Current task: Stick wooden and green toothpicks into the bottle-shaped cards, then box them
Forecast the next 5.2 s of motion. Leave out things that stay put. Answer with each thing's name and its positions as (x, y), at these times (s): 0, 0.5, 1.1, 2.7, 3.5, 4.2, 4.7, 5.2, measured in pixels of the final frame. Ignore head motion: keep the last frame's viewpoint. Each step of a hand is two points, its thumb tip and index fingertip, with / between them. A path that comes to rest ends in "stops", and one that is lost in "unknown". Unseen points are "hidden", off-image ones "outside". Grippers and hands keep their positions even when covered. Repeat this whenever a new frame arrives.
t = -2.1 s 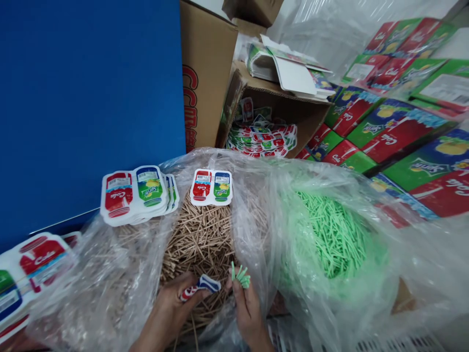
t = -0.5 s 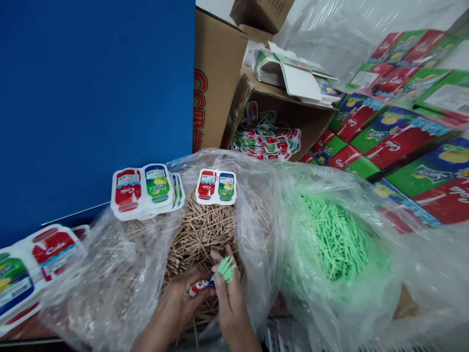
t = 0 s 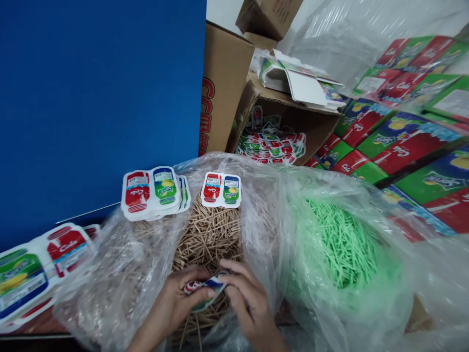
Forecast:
red and green bottle-shaped card pouch: (206, 289) (193, 265) (140, 192) (144, 191) stops
red and green bottle-shaped card pouch: (221, 190) (221, 190) (221, 190) (209, 186) (199, 303) (167, 296) (165, 296) (154, 301)
left hand: (214, 287)/(215, 283) (176, 261)/(186, 246) (122, 177)/(114, 163) (211, 172)/(206, 167) (203, 278)/(202, 265) (166, 281)/(162, 278) (165, 281)/(159, 276) (157, 291)/(150, 276)
right hand: (228, 285)/(215, 276) (201, 263)/(197, 257) (157, 184)/(157, 182) (244, 280)/(235, 272) (219, 282)/(215, 278) (236, 286)/(221, 270) (232, 286)/(219, 270) (227, 277)/(216, 274)

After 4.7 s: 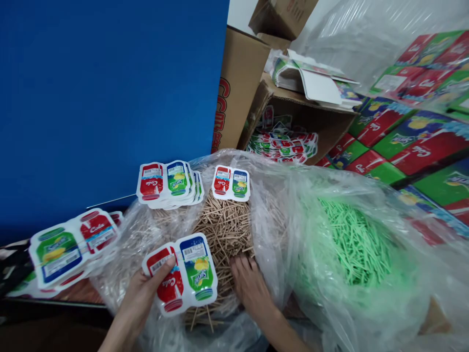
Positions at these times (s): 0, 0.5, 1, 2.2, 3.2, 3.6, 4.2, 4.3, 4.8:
red and green bottle-shaped card pouch: (182, 275) (173, 278) (218, 319) (228, 305) (204, 264) (205, 266) (212, 286) (216, 288) (217, 297)
bunch of wooden toothpicks: hidden hidden (230, 259) hidden (250, 271) (253, 268) (254, 259) (261, 252) (236, 249)
left hand: (182, 261)/(176, 257) (177, 269)/(169, 256) (214, 313)/(213, 329) (214, 293)/(230, 293) (205, 252)/(200, 266) (207, 253)/(200, 267) (215, 269)/(202, 283) (220, 271)/(208, 285) (224, 279)/(217, 286)
right hand: (241, 276)/(228, 260) (236, 267)/(226, 263) (230, 245)/(222, 240) unknown

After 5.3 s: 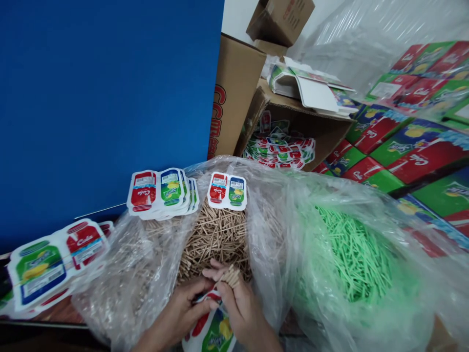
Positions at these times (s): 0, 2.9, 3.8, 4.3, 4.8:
red and green bottle-shaped card pouch: (210, 323) hidden hidden (362, 330) (358, 324)
bunch of green toothpicks: hidden hidden (359, 250) (454, 267) (361, 265)
right hand: (222, 283)/(210, 274) (359, 238)/(364, 234) (360, 234)/(349, 228) (446, 259)/(442, 247) (369, 256)/(346, 247)

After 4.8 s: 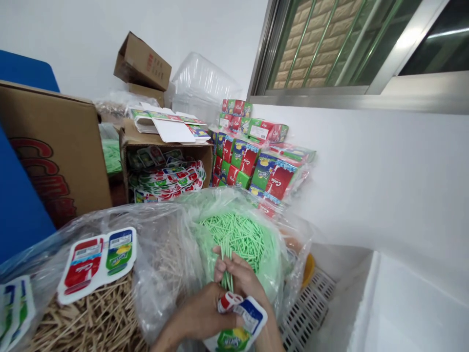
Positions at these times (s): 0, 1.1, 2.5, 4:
red and green bottle-shaped card pouch: (237, 323) (236, 325) outside outside
bunch of green toothpicks: (226, 266) hidden outside outside
left hand: (238, 322)/(227, 325) (239, 328)/(234, 337) outside outside
right hand: (225, 257)/(219, 256) (241, 227)/(243, 232) outside outside

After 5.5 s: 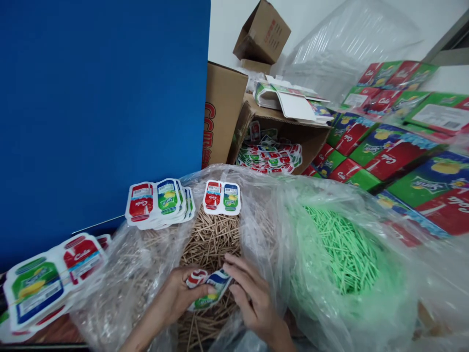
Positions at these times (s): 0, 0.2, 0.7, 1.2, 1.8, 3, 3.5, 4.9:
red and green bottle-shaped card pouch: (208, 286) (207, 288) (189, 273) (143, 201) (160, 199) (154, 199) stops
red and green bottle-shaped card pouch: (222, 198) (222, 198) (222, 198) (222, 198) (222, 198) (228, 249) (182, 349) (230, 349)
left hand: (214, 286)/(207, 290) (213, 288)/(207, 292) (182, 263)/(185, 249) (136, 185)/(135, 189) (161, 189)/(160, 177) (212, 236)/(210, 239) (182, 323)/(176, 340) (224, 345)/(226, 344)
right hand: (231, 287)/(218, 269) (227, 276)/(217, 276) (195, 266)/(194, 256) (155, 193)/(157, 192) (179, 200)/(180, 193) (239, 251)/(238, 239) (218, 294)/(208, 281) (213, 260)/(208, 263)

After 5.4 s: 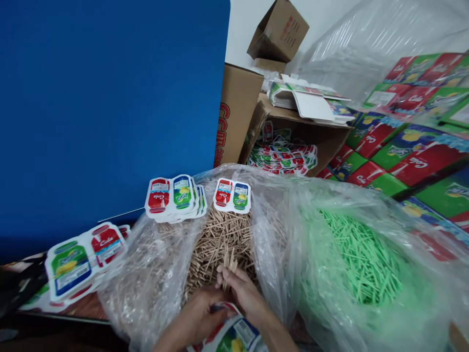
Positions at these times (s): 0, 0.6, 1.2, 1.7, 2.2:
red and green bottle-shaped card pouch: (231, 333) (232, 322) (201, 273) (219, 281) (222, 292)
bunch of wooden toothpicks: (229, 267) (229, 284) (245, 283) (249, 281) (253, 280)
left hand: (234, 315)/(237, 322) (213, 311)/(231, 315) (201, 265)/(194, 270) (216, 265)/(215, 276) (221, 273)/(216, 283)
right hand: (226, 267)/(218, 269) (222, 286)/(209, 281) (242, 283)/(231, 286) (244, 282)/(235, 288) (252, 280)/(241, 288)

